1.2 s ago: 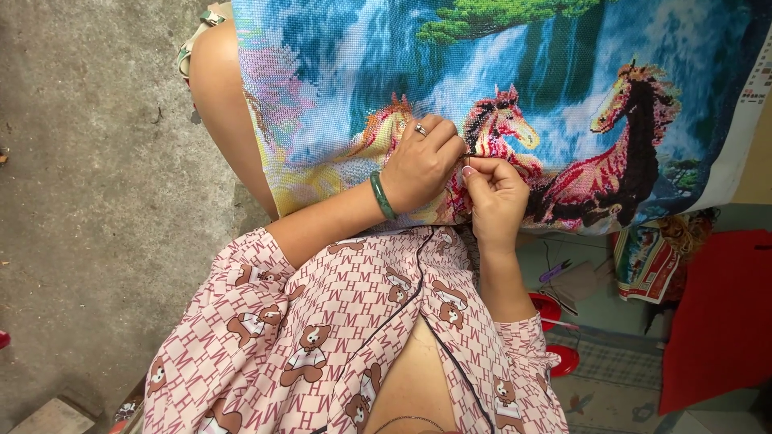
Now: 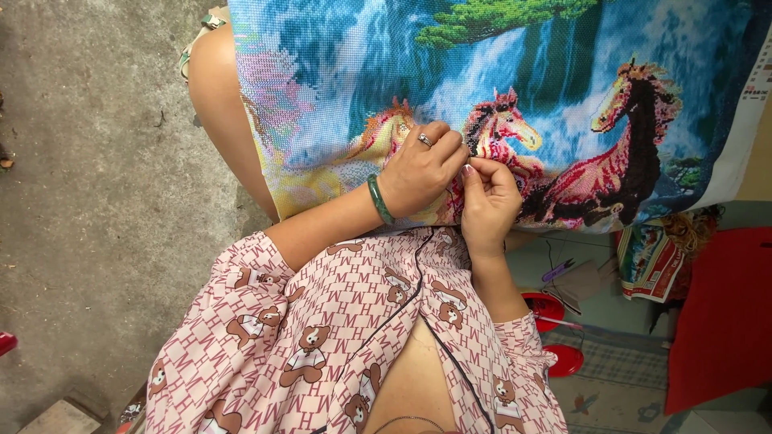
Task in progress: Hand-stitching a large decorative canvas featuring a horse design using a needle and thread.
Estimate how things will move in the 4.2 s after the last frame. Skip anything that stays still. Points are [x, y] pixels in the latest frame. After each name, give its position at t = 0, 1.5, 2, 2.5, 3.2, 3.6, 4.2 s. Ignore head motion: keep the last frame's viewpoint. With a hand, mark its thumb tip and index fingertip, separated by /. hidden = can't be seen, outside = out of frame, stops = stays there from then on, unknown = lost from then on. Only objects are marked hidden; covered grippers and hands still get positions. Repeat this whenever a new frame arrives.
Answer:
sewing needle with dark thread: [469, 160] hidden [517, 208] [466, 162] stops
left hand: [463, 151]/[460, 154] [470, 157]/[484, 153] [462, 159]/[460, 146] [456, 144]/[452, 151] stops

